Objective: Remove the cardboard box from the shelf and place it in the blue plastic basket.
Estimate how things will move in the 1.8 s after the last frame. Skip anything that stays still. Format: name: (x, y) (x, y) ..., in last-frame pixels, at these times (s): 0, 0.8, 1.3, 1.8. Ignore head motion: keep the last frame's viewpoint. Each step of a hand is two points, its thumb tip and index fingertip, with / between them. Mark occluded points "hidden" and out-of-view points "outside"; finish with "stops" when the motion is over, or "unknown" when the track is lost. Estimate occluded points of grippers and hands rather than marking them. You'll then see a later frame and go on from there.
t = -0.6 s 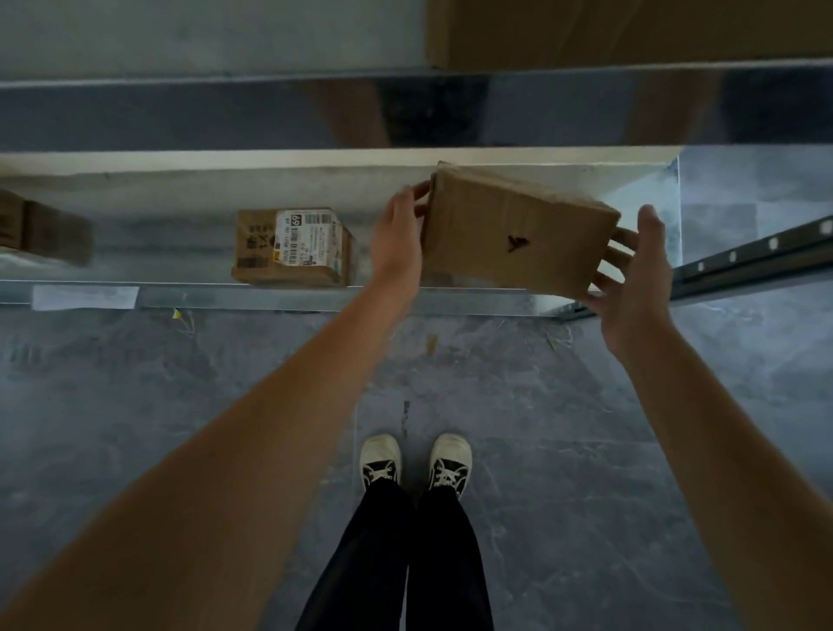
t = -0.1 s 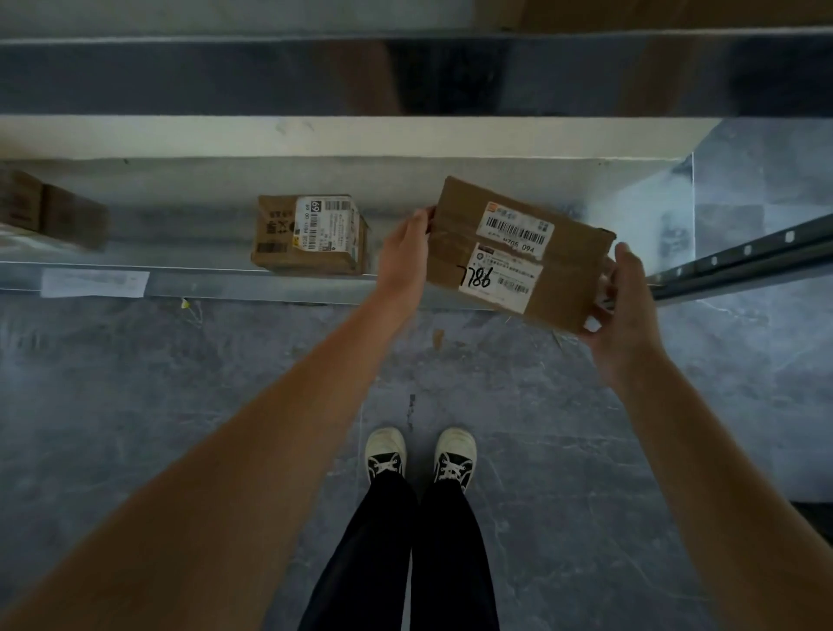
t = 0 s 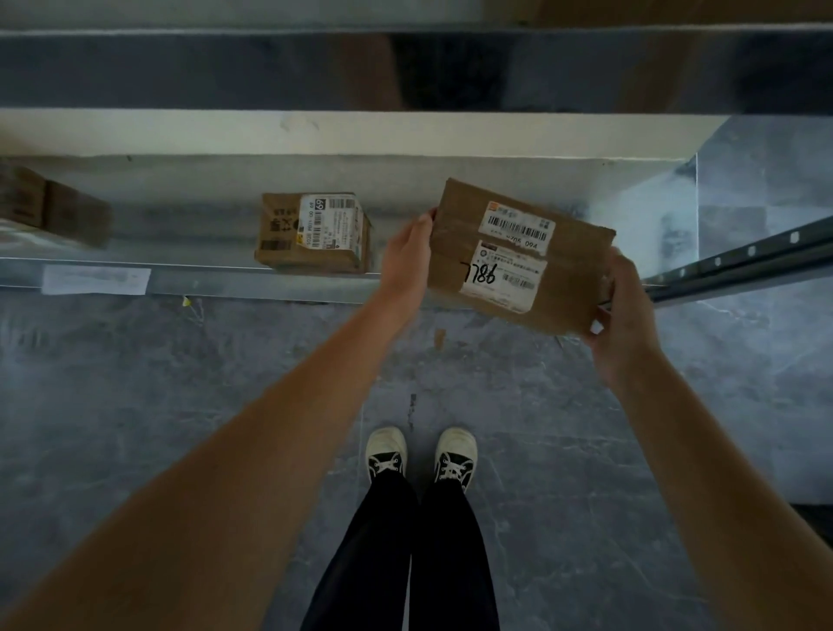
flat brown cardboard box with two white labels: (519, 258) (515, 247) (527, 213) (525, 208)
left hand: (427, 215)/(459, 226) (437, 250)/(440, 229) (458, 224)/(456, 200) (465, 212)/(456, 186)
right hand: (605, 248)/(587, 259) (582, 263)/(575, 243) (583, 225)/(587, 210) (592, 215)/(595, 210)

